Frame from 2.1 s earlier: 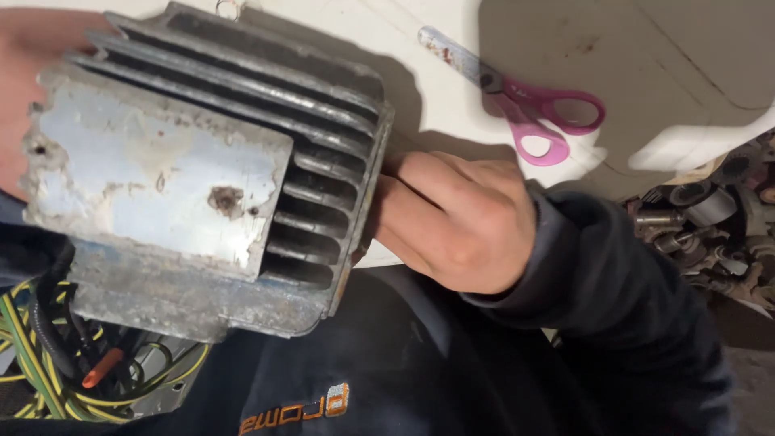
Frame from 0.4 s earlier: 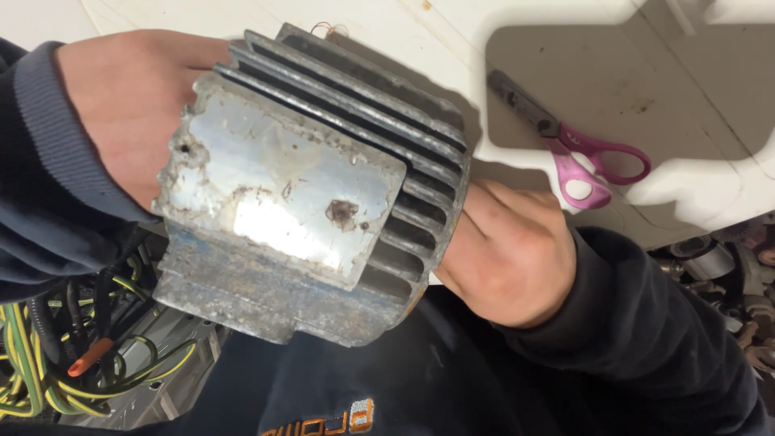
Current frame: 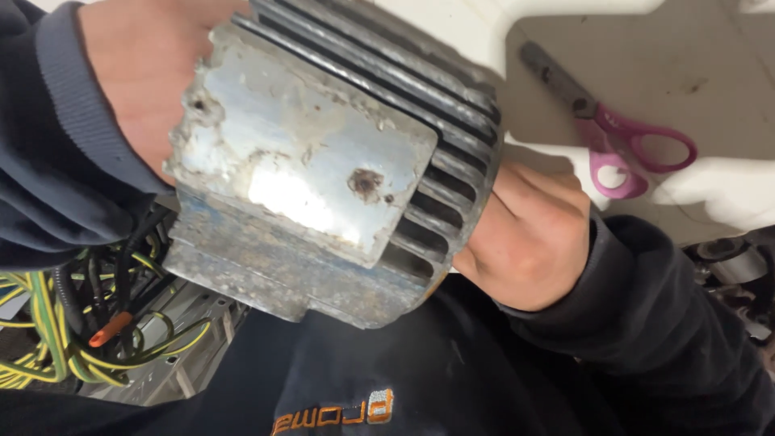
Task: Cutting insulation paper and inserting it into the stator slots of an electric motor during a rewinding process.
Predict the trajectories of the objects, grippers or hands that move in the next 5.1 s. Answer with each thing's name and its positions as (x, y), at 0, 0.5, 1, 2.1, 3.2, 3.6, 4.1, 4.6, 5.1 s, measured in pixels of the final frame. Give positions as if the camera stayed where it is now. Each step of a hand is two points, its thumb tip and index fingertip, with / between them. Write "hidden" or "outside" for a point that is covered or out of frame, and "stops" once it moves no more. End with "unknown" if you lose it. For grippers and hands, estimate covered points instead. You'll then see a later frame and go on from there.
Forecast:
grey finned motor stator housing: (329, 163) (343, 166) (398, 208) (363, 236) (327, 252) (393, 305) stops
folded white insulation paper strip: hidden (500, 215) hidden hidden (513, 292) (547, 357) outside outside outside
left hand: (241, 165)/(265, 140) (267, 137)/(328, 121) (303, 136)/(349, 130) (291, 164)/(366, 167) (268, 174)/(333, 164) (169, 221)/(180, 207) outside outside outside
right hand: (436, 207)/(433, 166) (434, 188)/(453, 144) (446, 251)/(448, 208) (418, 266)/(418, 220) (486, 298)/(516, 263) (511, 360)/(544, 347) outside outside outside

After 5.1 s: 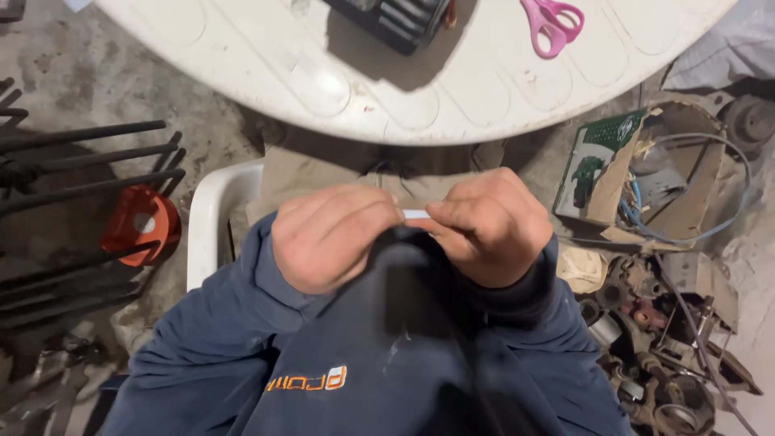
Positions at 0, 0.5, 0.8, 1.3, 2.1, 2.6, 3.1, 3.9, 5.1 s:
grey finned motor stator housing: (394, 17) (394, 17) (394, 17) (394, 17) (394, 17) (394, 17) (394, 17) (394, 17) (333, 21)
folded white insulation paper strip: (414, 214) (391, 237) (388, 243) (389, 238) (371, 230) (380, 217) (408, 165) (424, 129) hidden
left hand: (379, 222)/(391, 206) (371, 248)/(378, 233) (375, 255)/(373, 240) (359, 253)/(357, 243) (350, 242)/(356, 224) (361, 224)/(368, 209) (392, 172)/(403, 152) (393, 148)/(410, 122) outside
right hand: (407, 215)/(437, 205) (400, 238)/(404, 225) (405, 238)/(402, 228) (388, 243)/(429, 231) (384, 228)/(382, 218) (394, 218)/(392, 209) (432, 183)/(425, 155) (446, 141)/(439, 112) (470, 23)/(460, 5)

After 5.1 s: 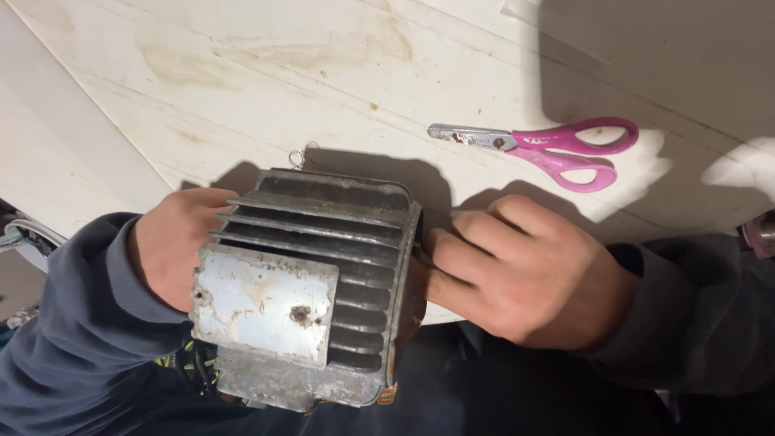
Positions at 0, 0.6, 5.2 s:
grey finned motor stator housing: (312, 291) (315, 287) (358, 283)
left hand: (219, 279)/(206, 261) (227, 257)/(254, 231) (204, 300)/(197, 298)
right hand: (450, 279)/(429, 259) (455, 289)/(447, 264) (425, 298)/(442, 271)

